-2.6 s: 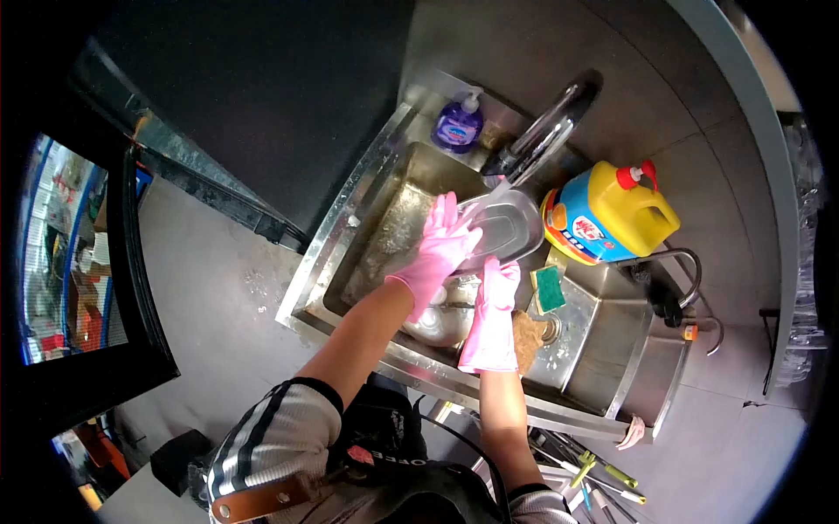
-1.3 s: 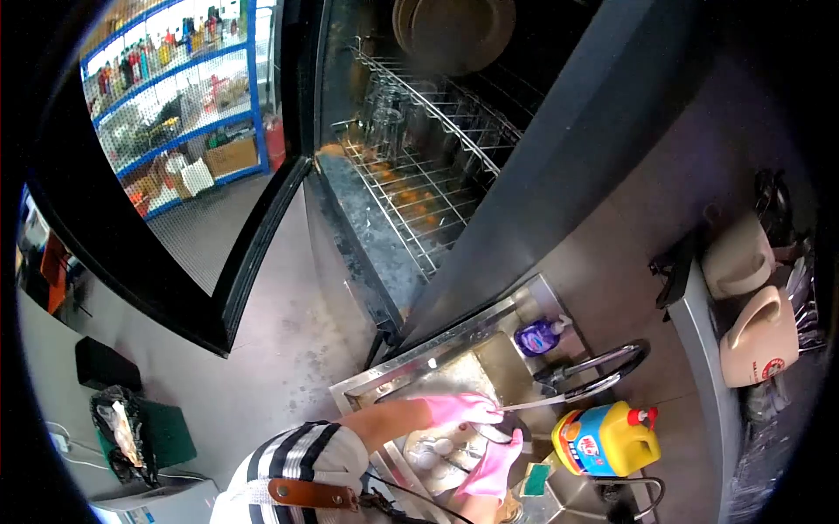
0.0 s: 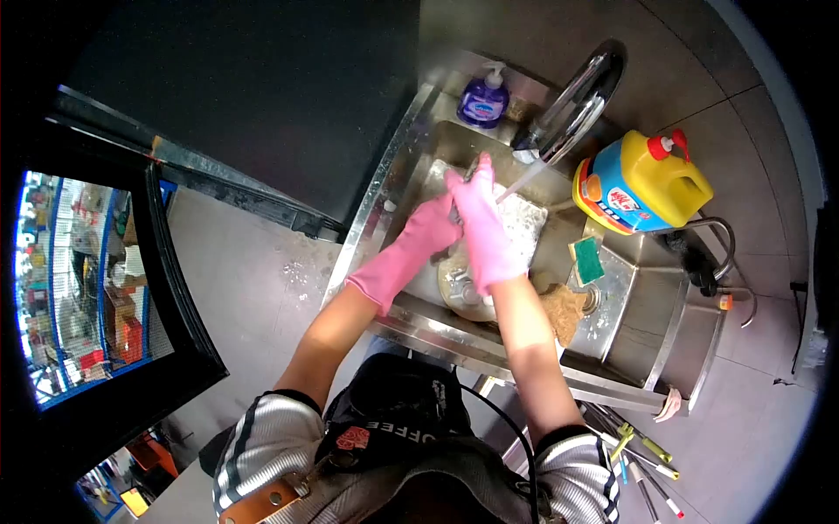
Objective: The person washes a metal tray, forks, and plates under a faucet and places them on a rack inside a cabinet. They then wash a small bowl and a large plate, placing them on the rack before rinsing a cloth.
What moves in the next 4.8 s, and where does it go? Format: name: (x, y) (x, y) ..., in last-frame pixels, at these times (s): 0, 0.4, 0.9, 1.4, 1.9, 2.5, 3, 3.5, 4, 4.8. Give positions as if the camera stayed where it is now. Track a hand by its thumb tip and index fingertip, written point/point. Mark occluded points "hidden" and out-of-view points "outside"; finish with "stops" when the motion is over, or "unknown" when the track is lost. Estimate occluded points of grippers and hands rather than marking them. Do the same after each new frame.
metal tray: (463, 191) (481, 198) (543, 219) (509, 221) (487, 208) (473, 203) (451, 199) (469, 207) (511, 231) (468, 218)
left hand: (465, 228)/(455, 206) (473, 246)/(478, 226) (499, 202)/(484, 185) (474, 238)/(473, 217) (496, 228)/(492, 227) (455, 229)/(457, 216) (446, 234)/(444, 214) (472, 234)/(463, 202) (501, 182)/(513, 175) (444, 193)/(448, 172)
right hand: (461, 168)/(494, 160) (514, 207)/(519, 203) (559, 245)/(554, 241) (534, 245)/(522, 244) (479, 189)/(483, 194) (508, 188)/(501, 196) (494, 175)/(489, 186) (526, 202)/(503, 198) (554, 234)/(541, 222) (519, 211)/(511, 219)

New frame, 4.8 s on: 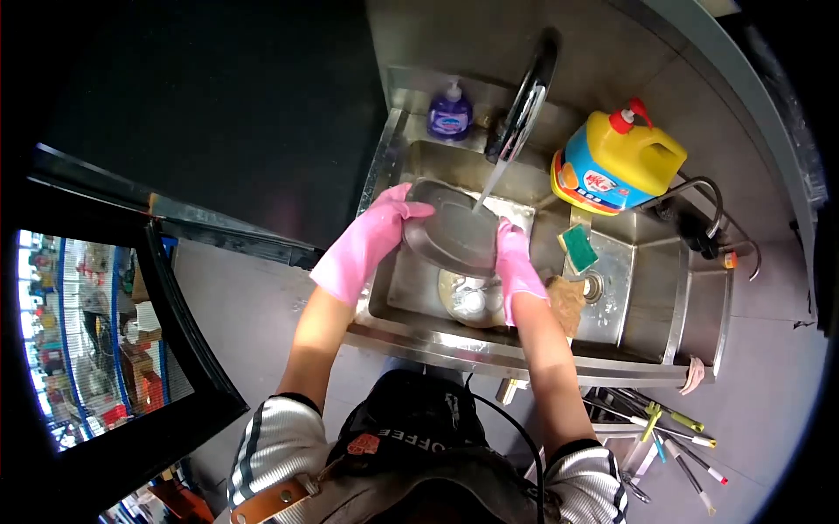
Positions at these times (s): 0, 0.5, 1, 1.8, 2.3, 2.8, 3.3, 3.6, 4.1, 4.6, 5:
metal tray: (454, 228) (466, 221) (518, 217) (434, 232) (416, 244) (434, 241) (494, 268) (528, 282) (444, 342) (163, 350) (126, 328)
black cabinet door with mesh window: (94, 330) (94, 330) (94, 330) (94, 330) (94, 330) (94, 330) (94, 330) (88, 325) (78, 317) (70, 332) (70, 332)
chrome faucet handle: hidden hidden hidden (524, 170) (524, 151) hidden hidden hidden hidden hidden hidden
left hand: (424, 209)/(425, 188) (463, 258)/(460, 247) (460, 206)/(461, 197) (406, 235)/(399, 233) (388, 256)/(385, 247) (419, 261)/(410, 231) (315, 362)/(316, 345) (230, 460)/(195, 431) (192, 459)/(163, 437) (166, 396)/(164, 378) (136, 349)/(137, 335)
right hand: (503, 213)/(497, 222) (489, 223)/(487, 222) (523, 234)/(525, 230) (518, 172)/(514, 179) (513, 139)/(513, 150) (478, 258)/(479, 219) (495, 298)/(496, 286) (522, 302)/(516, 290) (448, 379)/(448, 344) (191, 355)/(179, 328) (120, 327)/(104, 291)

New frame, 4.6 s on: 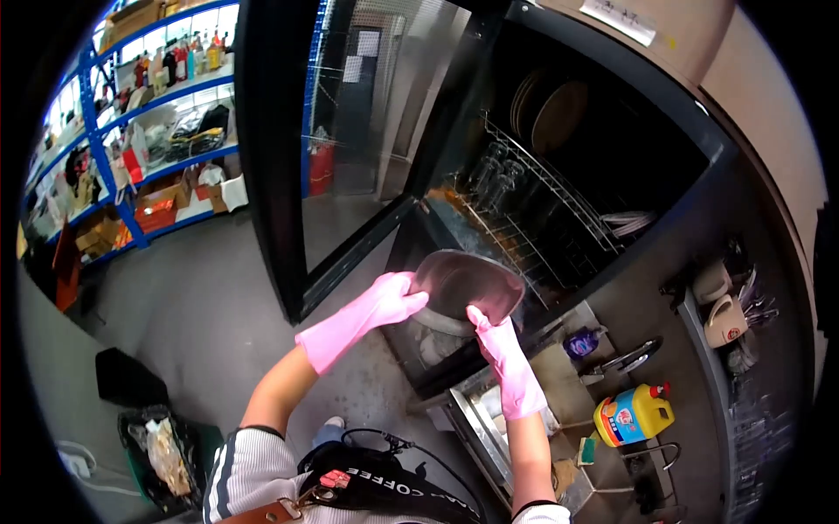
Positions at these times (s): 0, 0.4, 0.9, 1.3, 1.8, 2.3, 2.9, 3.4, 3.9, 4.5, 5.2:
metal tray: (467, 288) (437, 238) (434, 206) (443, 171) (465, 116) (479, 93) (509, 79) (547, 86) (558, 86) hidden hidden
round beige plate: (560, 117) (560, 117) (559, 116) (558, 132) (565, 141) (558, 135) (561, 143) (569, 142) (568, 143) (562, 141) (561, 141)
left hand: (426, 300)/(427, 291) (403, 244)/(400, 238) (411, 218)/(405, 219) (415, 186)/(408, 181) (433, 140)/(442, 135) (456, 116)/(457, 114) (481, 99)/(471, 95) (519, 103)/(506, 98) (532, 109)/(523, 102) (550, 109)/(543, 101) (550, 102)/(547, 96)
right hand: (469, 311)/(476, 294) (464, 242)/(475, 216) (561, 106)/(561, 109) (554, 86)/(561, 94) (568, 103)/(573, 108) (557, 88)/(572, 90) (561, 87)/(573, 91) (566, 94)/(575, 99) (570, 97)/(577, 104) (570, 101)/(584, 108) (571, 96)/(587, 102)

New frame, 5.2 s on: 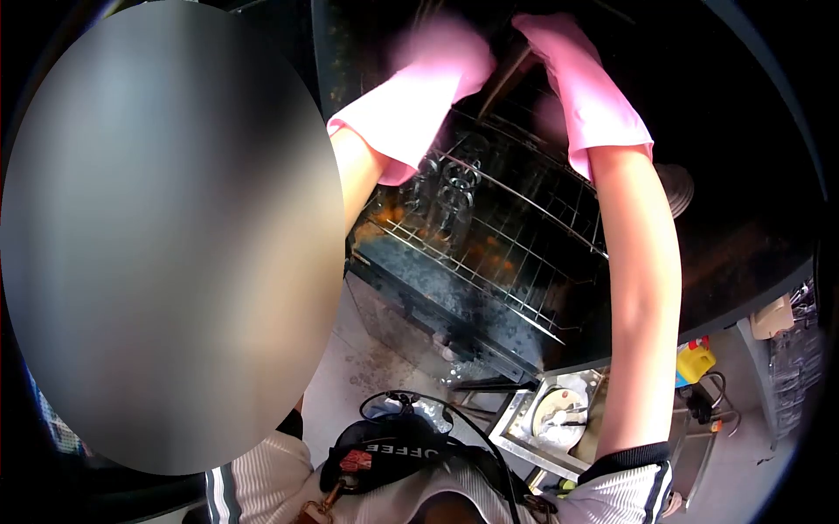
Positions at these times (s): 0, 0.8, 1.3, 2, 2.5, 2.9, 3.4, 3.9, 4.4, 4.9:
round beige plate: (509, 79) (509, 82) (512, 83) (506, 80) (494, 68) (486, 69) (493, 70) (487, 71) (486, 59) (508, 60)
left hand: (483, 40)/(471, 27) (474, 49)/(465, 34) (476, 56)/(471, 39) (469, 60)/(467, 43) (452, 86)/(451, 81) (451, 37)/(446, 48) (459, 51)/(446, 44) (476, 21)/(467, 9) (443, 8)/(439, 9) (404, 85)/(409, 71)
right hand: (519, 15)/(545, 15) (527, 19)/(552, 17) (525, 26)/(548, 28) (515, 19)/(537, 25) (498, 4)/(521, 13) outside/(512, 3) (480, 14)/(495, 13) (467, 14)/(488, 17) (477, 27)/(473, 29) (588, 48)/(568, 46)

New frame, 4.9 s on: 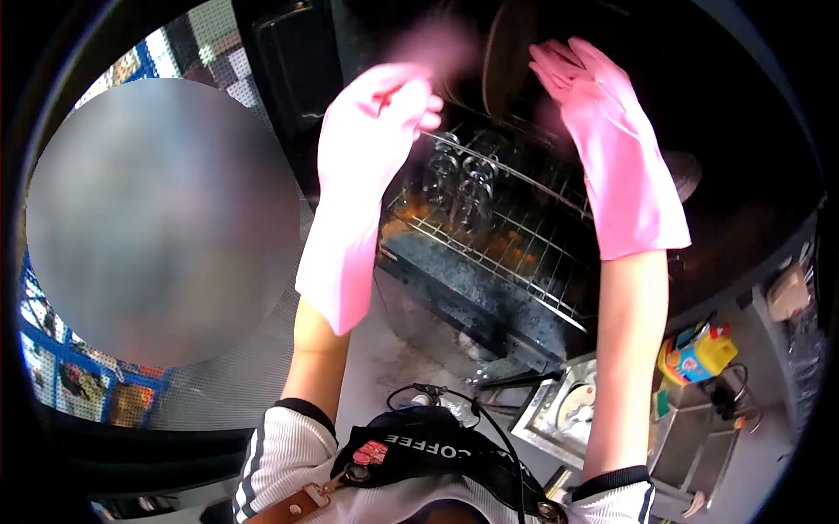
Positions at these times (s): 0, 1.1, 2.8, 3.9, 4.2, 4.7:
bunch of metal forks: (590, 417) (590, 417) (581, 399) (618, 386) (625, 380) (629, 377)
left hand: (423, 84)/(426, 73) (494, 396)/(495, 389) (573, 400)/(570, 398) (627, 381)/(631, 383) (633, 378)/(639, 377) (640, 372)/(643, 373)
right hand: (579, 42)/(564, 42) (643, 477)/(639, 471) (664, 446)/(661, 441) (666, 344)/(668, 336) (659, 333)/(655, 337) (652, 339)/(650, 340)

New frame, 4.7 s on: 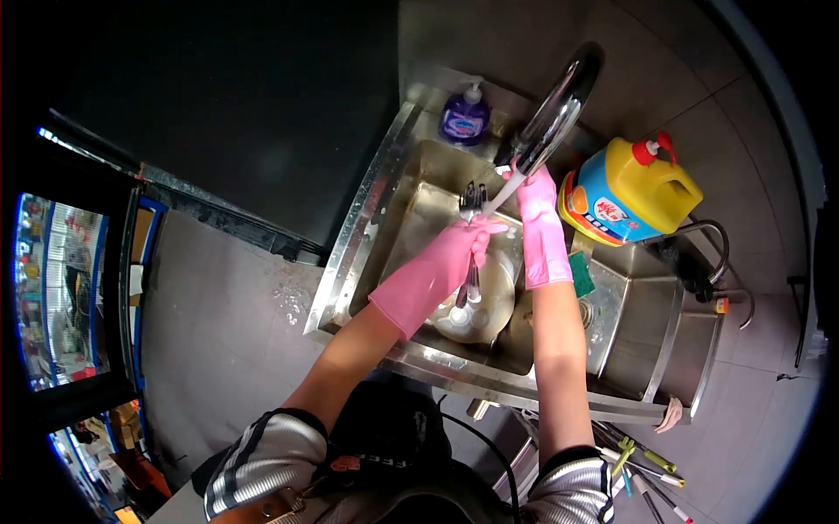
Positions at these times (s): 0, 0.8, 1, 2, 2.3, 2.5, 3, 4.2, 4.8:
bunch of metal forks: (471, 236) (468, 241) (470, 241) (461, 215) (465, 224) (458, 230) (462, 225) (472, 238) (439, 228)
left hand: (491, 225)/(502, 227) (482, 226)/(496, 226) (486, 226)/(497, 229) (463, 222)/(463, 240) (464, 222)/(469, 241) (456, 226)/(459, 237) (463, 232)/(464, 244) (471, 231)/(465, 243) (438, 232)/(442, 245)
right hand: (519, 169)/(516, 172) (519, 163)/(512, 169) (517, 161)/(511, 166) (473, 186)/(452, 179) (482, 188)/(463, 190) (467, 191)/(454, 195) (476, 193)/(456, 190) (489, 209)/(488, 213) (460, 211)/(456, 202)

